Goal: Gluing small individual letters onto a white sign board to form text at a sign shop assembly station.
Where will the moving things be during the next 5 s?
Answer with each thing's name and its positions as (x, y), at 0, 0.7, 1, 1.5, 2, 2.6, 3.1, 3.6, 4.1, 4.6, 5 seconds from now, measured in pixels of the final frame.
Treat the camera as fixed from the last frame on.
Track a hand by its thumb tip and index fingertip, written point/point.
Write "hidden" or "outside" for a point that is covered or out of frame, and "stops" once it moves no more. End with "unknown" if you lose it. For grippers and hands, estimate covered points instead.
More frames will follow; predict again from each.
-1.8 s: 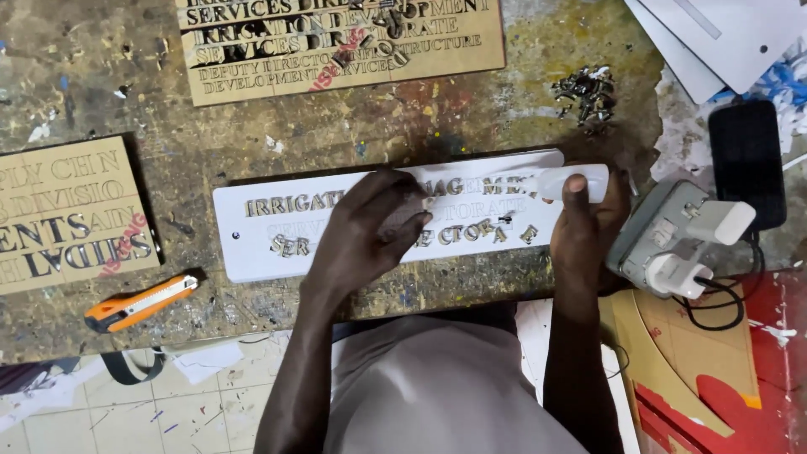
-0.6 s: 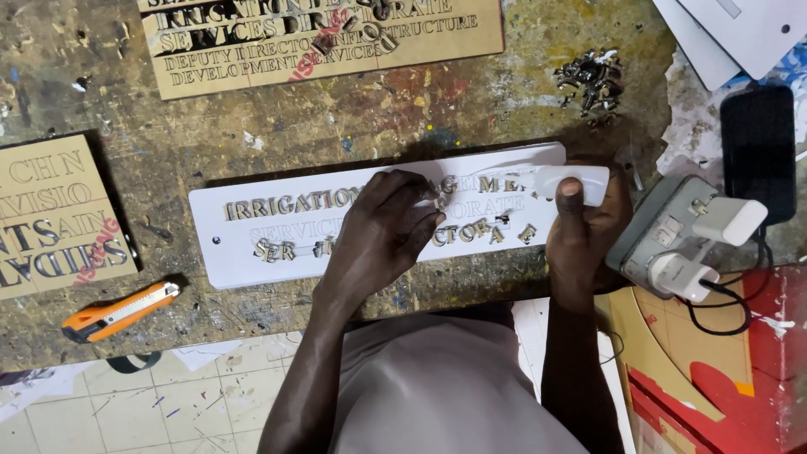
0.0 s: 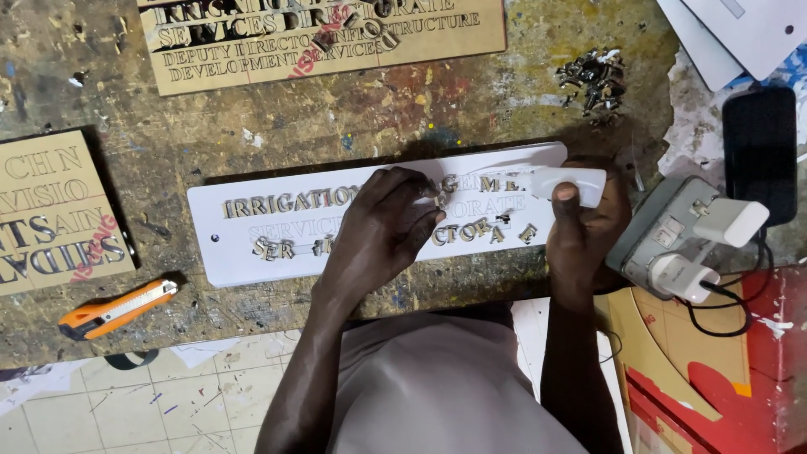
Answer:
white squeeze glue bottle: (566, 185) (563, 188) (562, 190) (569, 191) (573, 192) (568, 188) (582, 187) (567, 108) (540, 89) stops
small metallic letter E: (441, 198) (440, 199) (440, 200) (440, 200) (440, 199) (440, 199) (439, 204) (460, 192) (471, 196) (470, 199) (464, 185)
left hand: (435, 215)/(437, 198) (436, 216)/(435, 197) (435, 217)/(437, 198) (436, 214)/(436, 196) (437, 214)/(437, 196) (435, 214)/(437, 195) (432, 217)/(434, 194) (454, 207)/(454, 178) (464, 208)/(464, 185) (463, 211)/(463, 187) (451, 203)/(450, 178)
right hand: (567, 185)/(570, 180) (562, 188)/(561, 182) (564, 190)/(564, 185) (568, 193)/(567, 189) (570, 186)/(570, 185) (565, 188)/(566, 181) (585, 189)/(582, 177) (549, 127)/(591, 87) (520, 183)/(525, 167) (483, 208)/(476, 190) (479, 194)/(476, 177)

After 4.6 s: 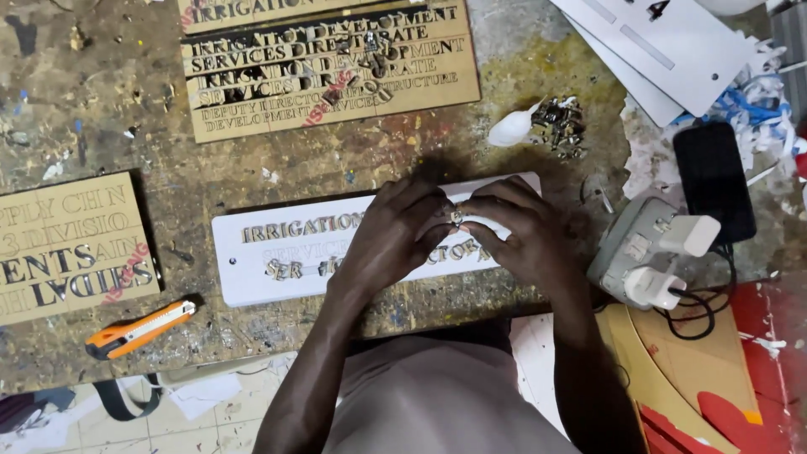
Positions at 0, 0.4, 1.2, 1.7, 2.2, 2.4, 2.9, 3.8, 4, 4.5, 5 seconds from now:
small metallic letter E: (455, 217) (450, 206) (463, 210) (532, 188) (523, 193) (525, 193) (534, 192) (457, 205) (457, 207) (451, 204) (446, 204)
small metallic letter M: hidden hidden hidden (475, 207) (488, 207) (493, 206) (499, 204) hidden hidden hidden hidden
left hand: (450, 229)/(449, 207) (439, 221)/(437, 199) (444, 204)/(442, 193) (462, 219)/(463, 209) (473, 222)/(474, 209) (481, 219)/(480, 208) (482, 217)/(479, 194) (451, 216)/(448, 199) (449, 217)/(447, 200) (434, 208)/(436, 200) (441, 204)/(442, 196)
right hand: (467, 224)/(459, 208) (464, 215)/(460, 199) (467, 216)/(465, 202) (538, 202)/(546, 184) (529, 199)/(532, 180) (530, 199)/(533, 178) (532, 203)/(537, 180) (466, 211)/(462, 193) (467, 212)/(460, 198) stops

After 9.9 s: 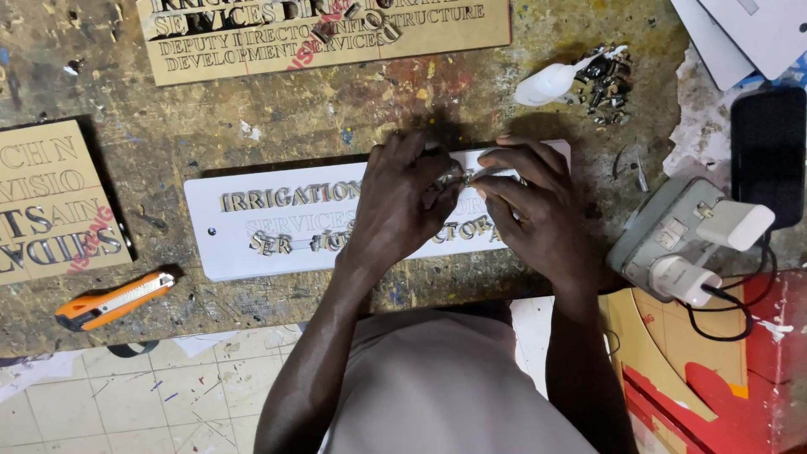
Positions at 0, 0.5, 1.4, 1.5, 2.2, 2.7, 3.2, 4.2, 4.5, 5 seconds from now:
right hand: (487, 188)/(470, 185) (488, 185)/(471, 180) (491, 194)/(469, 191) (493, 194)/(470, 191) (487, 200)/(471, 196) (487, 202)/(471, 199) (490, 197)/(471, 187) (530, 174)/(517, 160) (495, 194)/(476, 185) (489, 197)/(468, 191)

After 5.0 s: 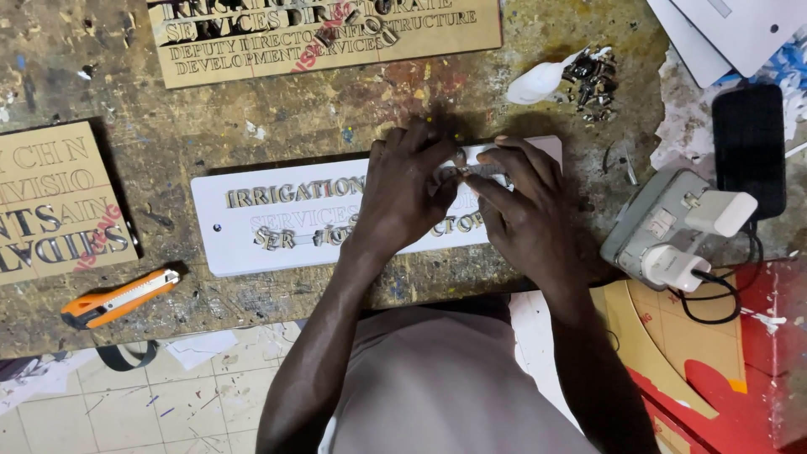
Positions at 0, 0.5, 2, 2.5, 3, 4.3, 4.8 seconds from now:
white squeeze glue bottle: (536, 83) (536, 83) (538, 86) (549, 122) (541, 112) stops
right hand: (485, 188)/(465, 182) (484, 189)/(466, 183) (527, 105)/(536, 66) (540, 134)/(551, 106) (577, 155)/(621, 102) (497, 209)/(468, 191) (520, 180)/(508, 156)

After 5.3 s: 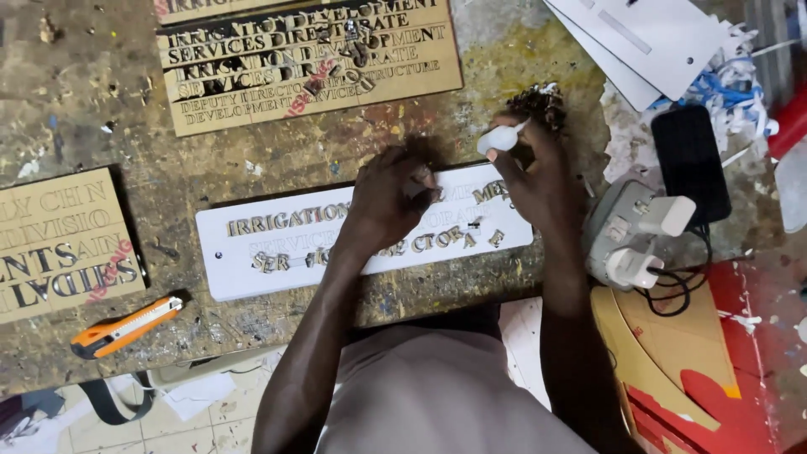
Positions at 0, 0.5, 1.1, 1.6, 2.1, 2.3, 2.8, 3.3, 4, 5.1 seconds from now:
white squeeze glue bottle: (499, 140) (553, 167) (566, 181) (542, 189) (534, 190) (532, 190) (531, 190) (534, 192) (538, 193) (543, 192)
small metallic letter M: (483, 194) (488, 193) (457, 187) (430, 181) stops
left hand: (431, 197)/(429, 180) (477, 207)/(472, 190) (460, 206)/(454, 180) (431, 197)/(422, 187) stops
right hand: (490, 149)/(494, 120) (545, 172)/(580, 138) (561, 183)/(576, 163) (548, 184)/(548, 180) (536, 189)/(538, 185) (532, 189)/(536, 185) (531, 189)/(534, 187) (536, 189)/(536, 187) (543, 190)/(539, 191) (548, 185)/(548, 188)

